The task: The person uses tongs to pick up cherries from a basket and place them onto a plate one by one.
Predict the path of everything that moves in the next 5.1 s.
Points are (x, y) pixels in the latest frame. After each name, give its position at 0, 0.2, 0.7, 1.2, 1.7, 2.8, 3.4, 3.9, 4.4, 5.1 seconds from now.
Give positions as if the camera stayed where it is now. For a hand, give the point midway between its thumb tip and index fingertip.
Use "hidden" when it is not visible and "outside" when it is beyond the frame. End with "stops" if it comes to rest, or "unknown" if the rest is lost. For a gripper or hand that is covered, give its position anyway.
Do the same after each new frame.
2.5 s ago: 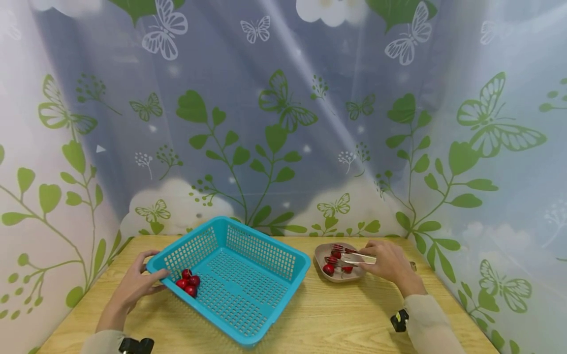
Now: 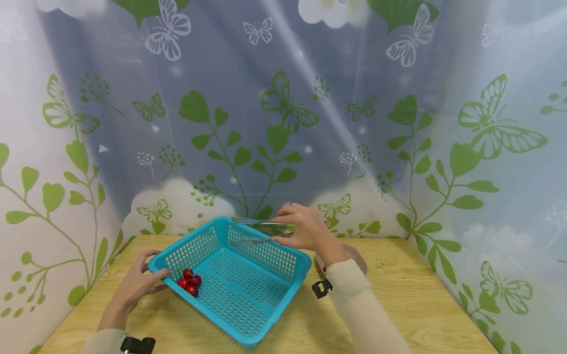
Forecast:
metal tongs: (269, 231) (263, 230) (240, 230) (227, 238) (223, 248) (222, 264) (221, 264) (221, 262) (224, 248) (235, 239)
red cherry: (188, 273) (188, 273) (188, 273) (188, 273) (188, 273) (188, 273) (187, 274) (190, 274) (193, 259) (202, 249)
right hand: (273, 229) (266, 228) (245, 227) (234, 236) (230, 244) (229, 260) (227, 262) (228, 259) (231, 246) (242, 238)

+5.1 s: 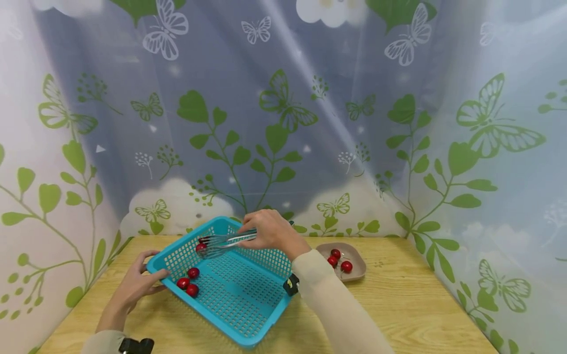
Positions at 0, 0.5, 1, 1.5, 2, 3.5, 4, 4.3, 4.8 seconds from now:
metal tongs: (234, 239) (250, 239) (271, 242) (299, 242) (325, 241) (353, 256) (355, 258) (357, 254) (353, 252)
red cherry: (201, 249) (216, 247) (236, 247) (263, 243) (288, 239) (326, 254) (325, 259) stops
right hand: (241, 238) (255, 239) (276, 241) (301, 240) (325, 240) (353, 255) (353, 256) (355, 253) (346, 250)

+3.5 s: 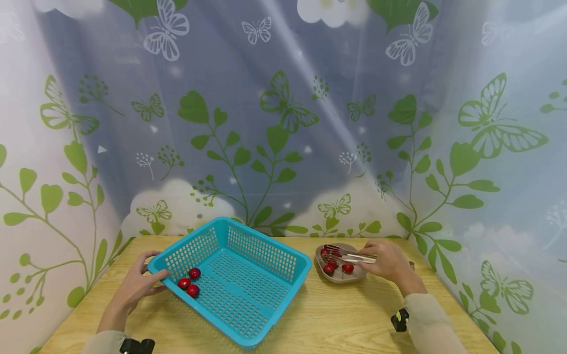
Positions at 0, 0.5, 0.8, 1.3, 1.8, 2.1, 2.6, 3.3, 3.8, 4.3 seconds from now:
metal tongs: (354, 257) (356, 258) (358, 255) (354, 253) (339, 241) (328, 239) (306, 236) (280, 233) (258, 231) (240, 232)
right hand: (354, 255) (355, 257) (356, 254) (347, 251) (331, 240) (321, 237) (302, 234) (279, 231) (260, 228) (243, 230)

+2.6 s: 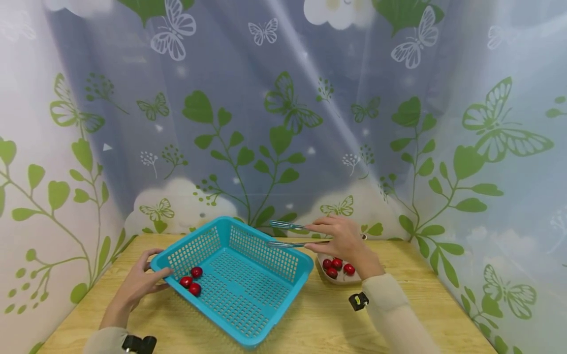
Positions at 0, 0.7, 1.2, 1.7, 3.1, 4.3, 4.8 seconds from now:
metal tongs: (308, 237) (283, 233) (261, 231) (243, 231) (222, 249) (221, 260) (222, 261)
right hand: (305, 235) (282, 231) (263, 228) (246, 230) (225, 245) (227, 256) (227, 258)

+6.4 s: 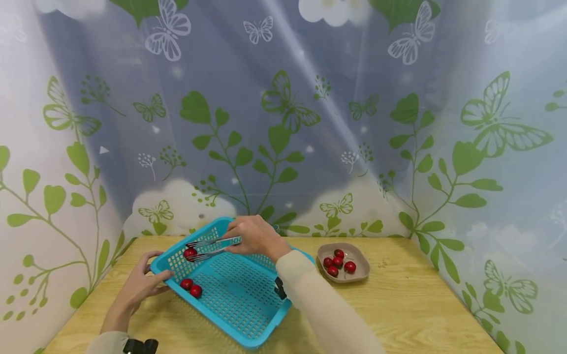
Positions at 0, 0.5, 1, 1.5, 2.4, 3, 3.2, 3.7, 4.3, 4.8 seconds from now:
metal tongs: (221, 245) (228, 240) (240, 241) (260, 240) (306, 239) (333, 237) (341, 237) (357, 242) (372, 251) (378, 256)
red cherry: (190, 254) (194, 247) (203, 246) (222, 244) (269, 239) (297, 234) (305, 234) (324, 238) (340, 247) (347, 252)
right hand: (227, 243) (235, 237) (246, 239) (264, 239) (307, 238) (330, 236) (338, 236) (355, 241) (370, 249) (376, 254)

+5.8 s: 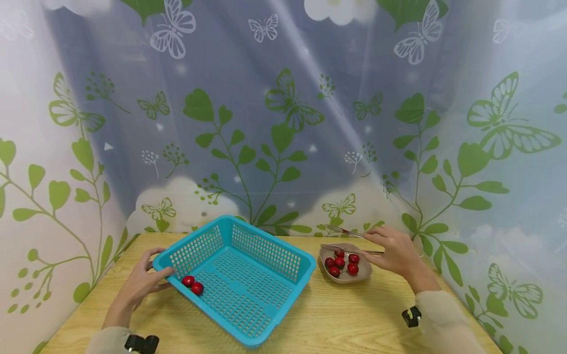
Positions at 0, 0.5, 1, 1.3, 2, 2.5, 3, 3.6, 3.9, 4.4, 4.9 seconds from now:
metal tongs: (361, 243) (335, 236) (315, 235) (301, 233) (272, 233) (247, 231) (228, 235) (219, 250) (217, 256) (216, 261) (214, 267)
right hand: (356, 240) (333, 236) (314, 234) (302, 233) (273, 232) (251, 229) (235, 232) (225, 245) (223, 251) (222, 256) (222, 262)

